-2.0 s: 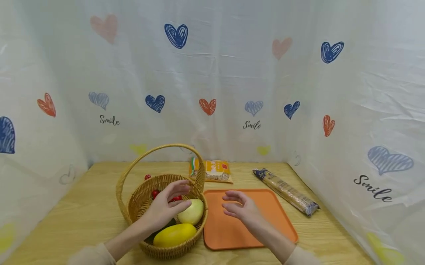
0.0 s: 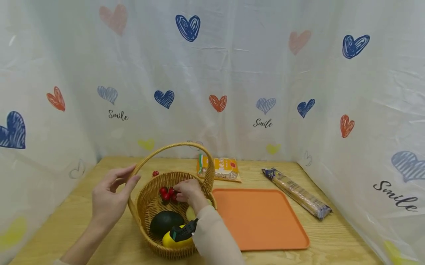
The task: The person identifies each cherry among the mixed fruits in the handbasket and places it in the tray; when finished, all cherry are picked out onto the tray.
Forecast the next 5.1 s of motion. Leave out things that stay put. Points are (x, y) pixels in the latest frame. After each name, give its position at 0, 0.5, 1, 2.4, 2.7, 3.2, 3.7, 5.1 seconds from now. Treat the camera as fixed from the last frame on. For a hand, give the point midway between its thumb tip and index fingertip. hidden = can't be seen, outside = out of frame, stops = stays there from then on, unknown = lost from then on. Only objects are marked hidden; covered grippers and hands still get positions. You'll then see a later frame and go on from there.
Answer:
red cherry: (175, 197) hidden hidden (240, 176) (233, 189) (229, 197) stops
right hand: (171, 188) (164, 198) (161, 198) (238, 175) (232, 187) (226, 197) (231, 190) (174, 194)

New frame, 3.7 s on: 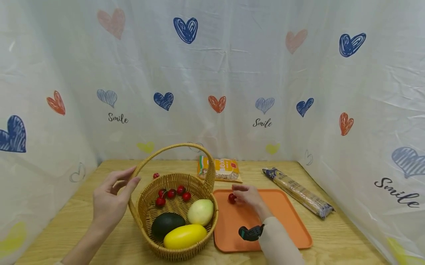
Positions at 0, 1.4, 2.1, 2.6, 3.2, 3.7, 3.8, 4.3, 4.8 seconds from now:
red cherry: (171, 194) (171, 194) (171, 194) (171, 194) (171, 194) (161, 201) (161, 201) (167, 196) (171, 191)
right hand: (232, 190) (174, 195) (175, 177) (175, 178) (163, 188) (157, 205) (157, 204) (162, 197) (168, 191)

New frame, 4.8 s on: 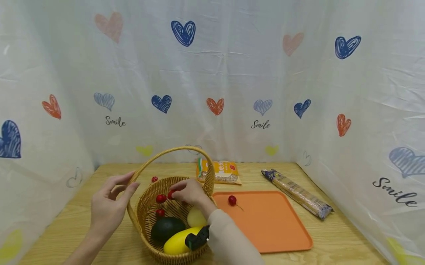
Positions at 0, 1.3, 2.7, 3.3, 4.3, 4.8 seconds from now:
red cherry: (171, 194) (245, 196) (253, 199) stops
right hand: (167, 195) (242, 195) (251, 199) (259, 191) (194, 199) (175, 192)

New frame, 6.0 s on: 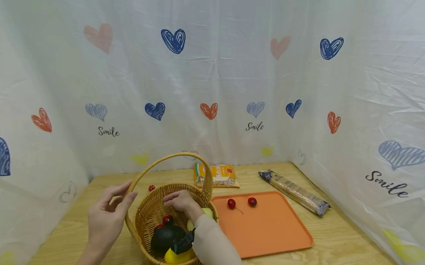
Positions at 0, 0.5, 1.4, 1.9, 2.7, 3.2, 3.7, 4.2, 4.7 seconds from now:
dark red cherry: (167, 220) (168, 217) (170, 210) (212, 202) (286, 190) (278, 194) (275, 200) stops
right hand: (159, 205) (158, 221) (163, 209) (207, 200) (284, 188) (275, 191) (272, 198) (270, 197) (283, 187)

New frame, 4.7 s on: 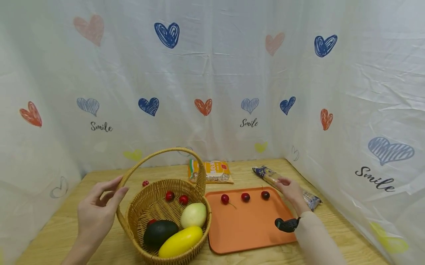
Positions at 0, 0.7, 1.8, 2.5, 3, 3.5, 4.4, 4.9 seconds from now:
red cherry: (170, 196) (170, 196) (170, 196) (170, 196) (170, 196) (167, 196) (160, 199) (174, 197)
right hand: (276, 182) (227, 177) (157, 203) (157, 186) (166, 183) (161, 189) (155, 201) (170, 197)

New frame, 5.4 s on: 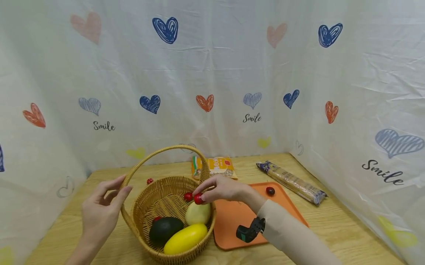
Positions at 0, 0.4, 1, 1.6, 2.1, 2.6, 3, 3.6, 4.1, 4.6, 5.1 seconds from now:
red cherry: (199, 199) (234, 185) (232, 214) (232, 222) (233, 223) (238, 227) (238, 227) (238, 227) (238, 227) hidden hidden
right hand: (195, 198) (231, 186) (230, 214) (230, 223) (229, 223) (237, 186) (230, 182) (201, 193) (190, 188) (179, 187) (182, 185)

